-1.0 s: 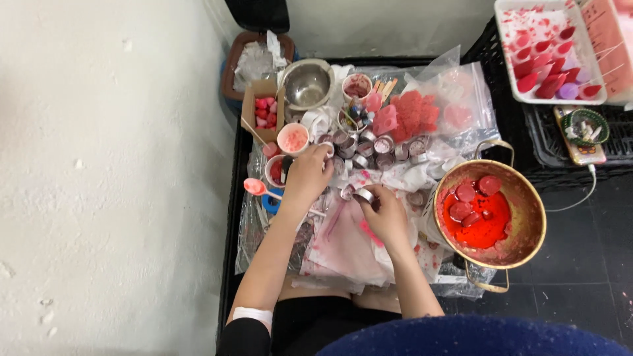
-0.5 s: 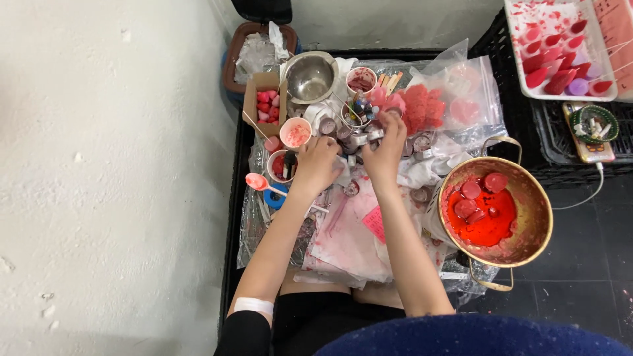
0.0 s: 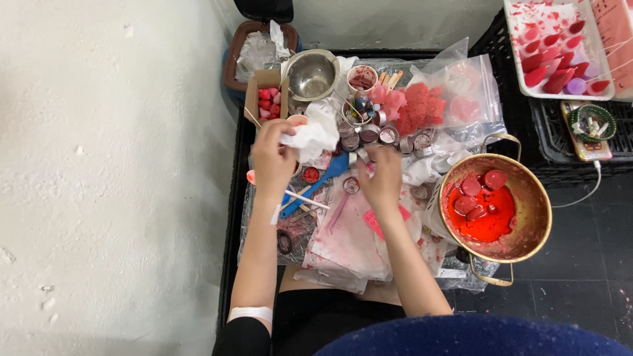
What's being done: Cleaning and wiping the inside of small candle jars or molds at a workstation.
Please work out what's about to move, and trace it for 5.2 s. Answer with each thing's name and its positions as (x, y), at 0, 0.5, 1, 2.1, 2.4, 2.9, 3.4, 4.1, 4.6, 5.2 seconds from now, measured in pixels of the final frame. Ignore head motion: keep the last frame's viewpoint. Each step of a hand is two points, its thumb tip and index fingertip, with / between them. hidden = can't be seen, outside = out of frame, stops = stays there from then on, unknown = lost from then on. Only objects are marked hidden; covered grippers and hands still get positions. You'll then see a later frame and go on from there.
small metal candle tin: (351, 185) (384, 124) stops
crumpled white tissue: (312, 136) (286, 175) (286, 180) (278, 195) (284, 193) (354, 153) (318, 157) stops
pink square silicone mold: (381, 221) (381, 221) (372, 221) (321, 158) (315, 154) (315, 154) (315, 154) hidden hidden hidden
left hand: (290, 147)/(292, 134) (263, 179)/(267, 172) (264, 190)/(272, 178) (258, 190)/(264, 185) (262, 187)/(268, 184) (306, 200)/(306, 193) (295, 214)/(292, 202) (292, 210)/(289, 201) (294, 211)/(289, 203) (297, 202)/(296, 193)
right hand: (361, 162)/(367, 150) (375, 144)/(379, 131) (365, 195)/(375, 174) (345, 162)/(342, 149) (344, 181)/(341, 174) (361, 162)/(358, 141) (323, 155)/(328, 142) (319, 197)/(318, 192) (324, 191)/(326, 190) (379, 189)/(381, 182)

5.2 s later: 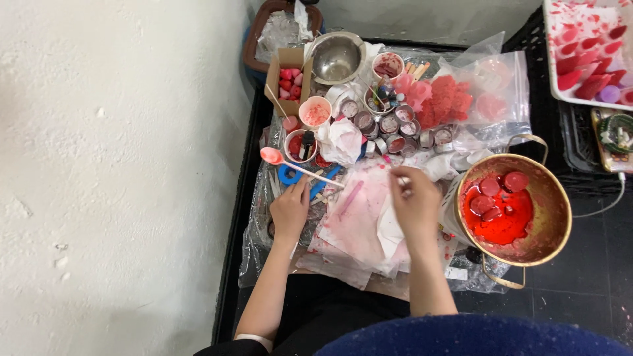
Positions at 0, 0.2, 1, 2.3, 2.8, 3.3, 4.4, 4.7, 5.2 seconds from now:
flat white paper towel: (392, 225) (392, 225) (392, 225) (392, 225) (392, 225) (409, 211) (360, 114) (334, 78) (362, 92)
blue silicone spatula: (325, 180) (325, 180) (312, 197) (316, 189) (324, 179) stops
left hand: (307, 185)/(306, 175) (307, 182)/(306, 179) (297, 170)/(294, 162) (298, 194)/(296, 194) (444, 195)/(435, 189) (394, 185)/(395, 180) (348, 122)/(346, 115) (341, 106)/(338, 93) (390, 153)/(392, 142)
right hand: (392, 177)/(395, 170) (478, 186)/(484, 181) (317, 180)/(316, 167) (327, 176)/(330, 171) (497, 201)/(500, 196) (534, 217)/(539, 206) (519, 213)/(528, 191) (536, 222)/(541, 198) (539, 229)/(555, 238)

